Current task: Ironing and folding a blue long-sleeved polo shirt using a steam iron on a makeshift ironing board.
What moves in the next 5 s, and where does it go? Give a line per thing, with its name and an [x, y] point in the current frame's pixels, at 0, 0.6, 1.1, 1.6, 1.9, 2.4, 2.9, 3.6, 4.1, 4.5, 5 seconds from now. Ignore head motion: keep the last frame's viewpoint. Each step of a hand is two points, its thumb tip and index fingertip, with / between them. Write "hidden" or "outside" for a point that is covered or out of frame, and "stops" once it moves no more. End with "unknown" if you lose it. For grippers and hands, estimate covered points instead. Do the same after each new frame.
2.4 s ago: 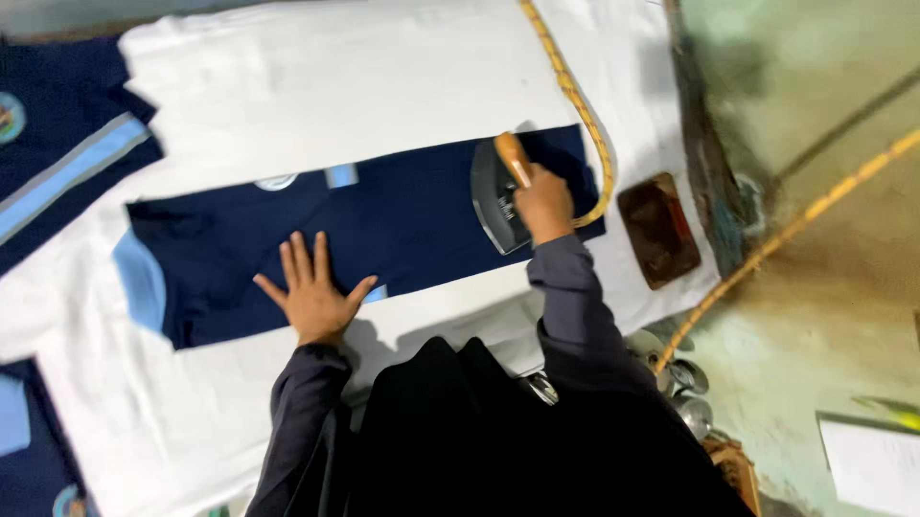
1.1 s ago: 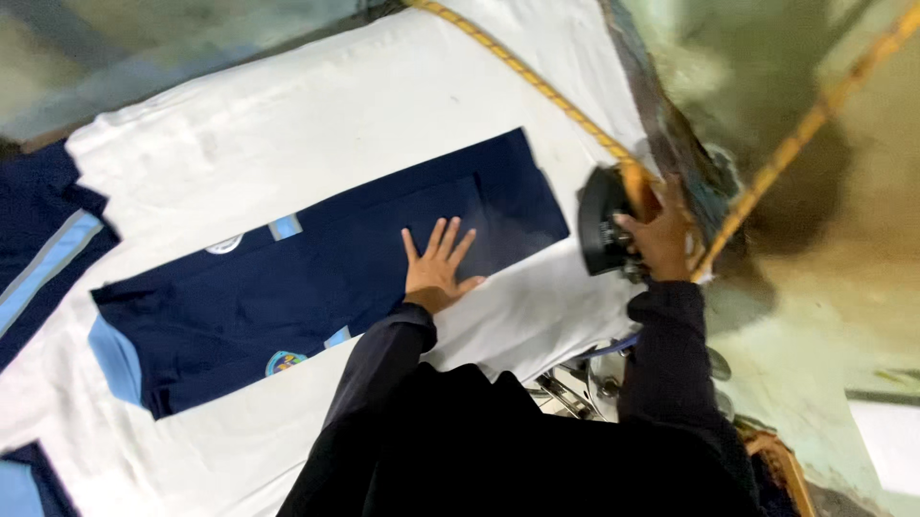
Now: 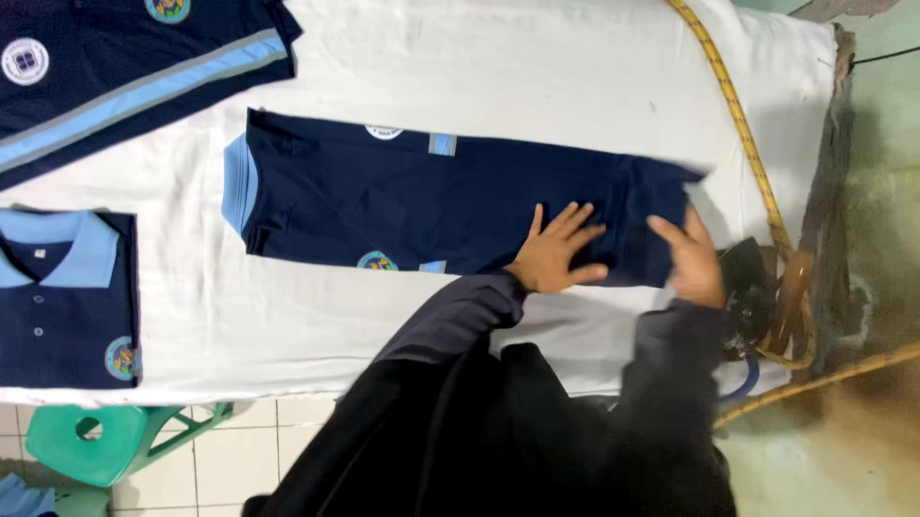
navy polo shirt with light blue collar: [457, 204] [410, 195] [405, 196] [405, 196] [405, 196] [403, 195] [311, 185] [310, 188] [327, 193] [321, 193] [379, 224]
left hand: [602, 273]/[601, 228] [481, 199]/[469, 178] [500, 211]/[485, 171] [495, 217]/[473, 174] [493, 224]/[471, 178] [512, 257]/[514, 213] [243, 221]/[261, 209] [280, 220]/[244, 192] [263, 242]/[255, 254] [271, 234]/[244, 247] [271, 230]/[234, 139]
right hand: [641, 215]/[668, 191] [546, 191]/[561, 156] [520, 189]/[535, 155] [551, 217]/[580, 193] [546, 269]/[566, 260] [518, 234]/[536, 235] [338, 228]/[331, 185] [348, 178]/[351, 142] [287, 135]/[281, 106] [272, 135]/[274, 96] [455, 258]/[456, 214]

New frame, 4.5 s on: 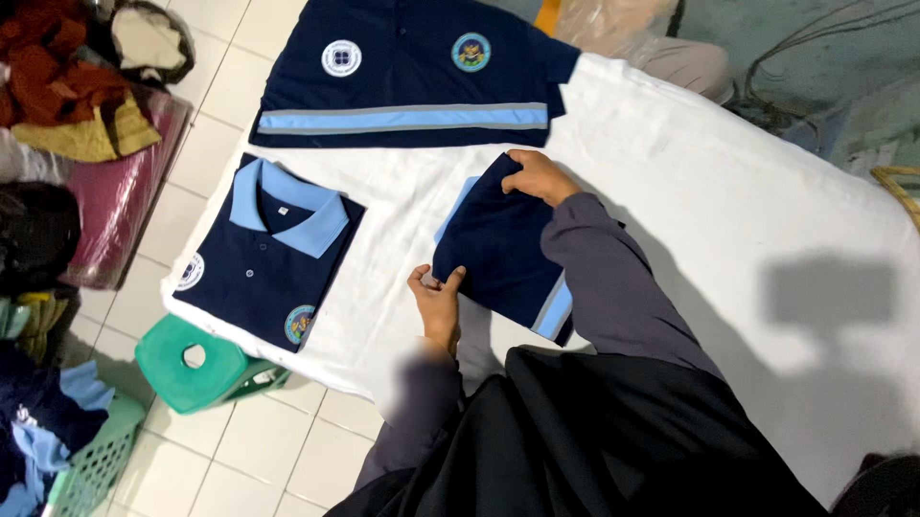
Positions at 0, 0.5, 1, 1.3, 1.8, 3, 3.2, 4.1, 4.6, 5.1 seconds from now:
navy polo shirt with light blue collar: [515, 251] [630, 327] [732, 397] [681, 359] [678, 349] [677, 350] [677, 350] [677, 350] [679, 349] [668, 350]
left hand: [464, 271]/[428, 271] [556, 303]/[593, 231] [739, 308]/[754, 314] [648, 257]/[672, 266] [605, 284]/[615, 262] [682, 346]/[698, 316] [678, 344]/[698, 320] [671, 341]/[691, 317] [558, 319]/[557, 313] [574, 358]/[560, 354]
right hand: [502, 191]/[509, 157] [676, 381]/[693, 342] [651, 435]/[673, 410] [602, 381]/[606, 371] [699, 360]/[697, 352] [742, 354]/[764, 334] [723, 421]/[756, 413] [687, 384]/[706, 357] [640, 370]/[675, 338] [637, 368]/[674, 336]

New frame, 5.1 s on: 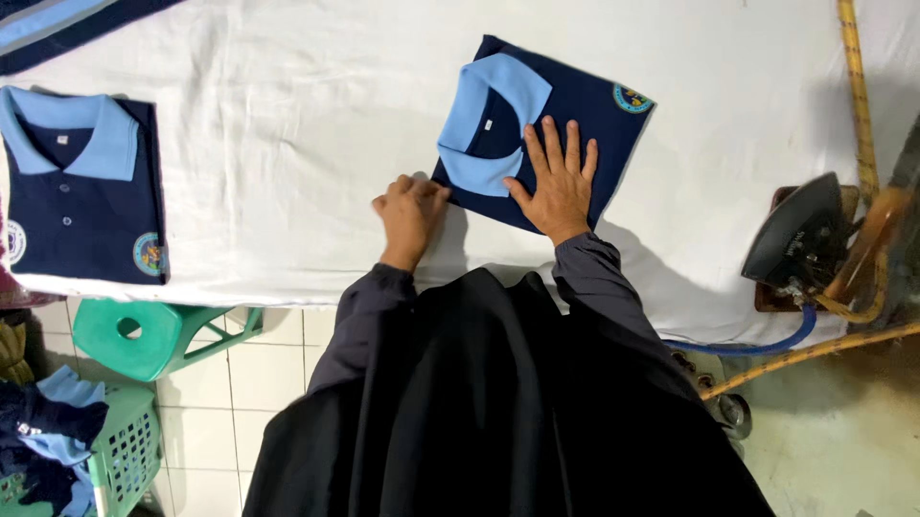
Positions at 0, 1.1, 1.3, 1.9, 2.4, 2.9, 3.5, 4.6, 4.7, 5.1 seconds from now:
black steam iron with wooden handle: [814, 237] [806, 236] [802, 229] [542, 120] [506, 77] [522, 172] [511, 185] [613, 148] [626, 130] [632, 151]
left hand: [448, 195]/[434, 196] [439, 198]/[420, 156] [439, 192]/[417, 148] [441, 190]/[459, 153] [438, 196]/[457, 150] [435, 203]/[435, 134] [386, 181]/[343, 120] [523, 147]/[515, 94] stops
right hand: [502, 179]/[526, 128] [822, 259]/[862, 253] [820, 233]/[857, 235] [561, 120]/[573, 63] [534, 67]/[534, 53] [547, 182]/[543, 159] [527, 202]/[516, 179] [631, 153]/[636, 138] [647, 129]/[652, 114] [644, 167]/[656, 150]

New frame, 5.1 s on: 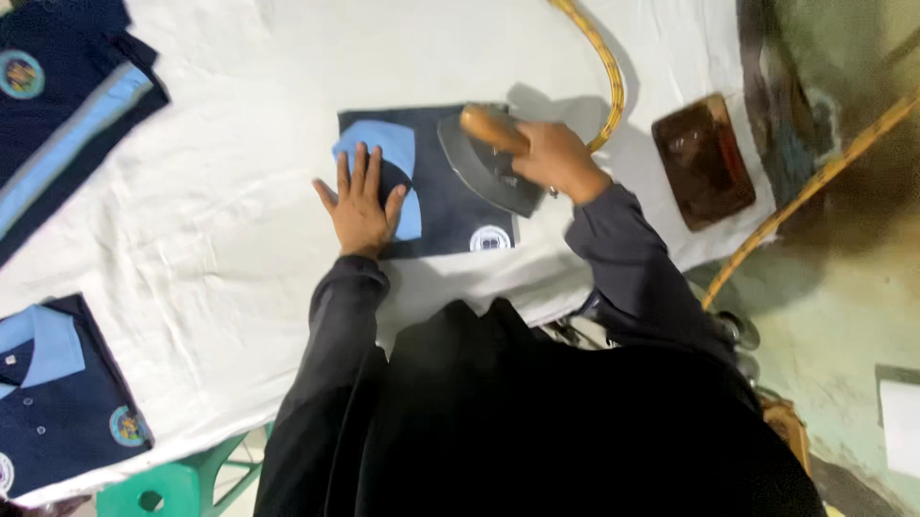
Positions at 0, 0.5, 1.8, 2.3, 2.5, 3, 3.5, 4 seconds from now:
black steam iron with wooden handle: [489, 158] [540, 245] [676, 162] stops
navy polo shirt with light blue collar: [425, 181] [425, 181] [414, 178] [289, 268] [91, 403] outside outside outside
left hand: [406, 188]/[379, 150] [349, 190]/[339, 154] [371, 249]/[355, 250] [281, 318]/[263, 304] [61, 460]/[37, 443] outside outside [33, 401]/outside
right hand: [510, 164]/[517, 144] [568, 263]/[561, 241] [373, 125]/[358, 102] [318, 185]/[301, 138] [224, 303]/[190, 266] [28, 388]/[24, 361] [100, 316]/[108, 295] [364, 354]/[360, 345]

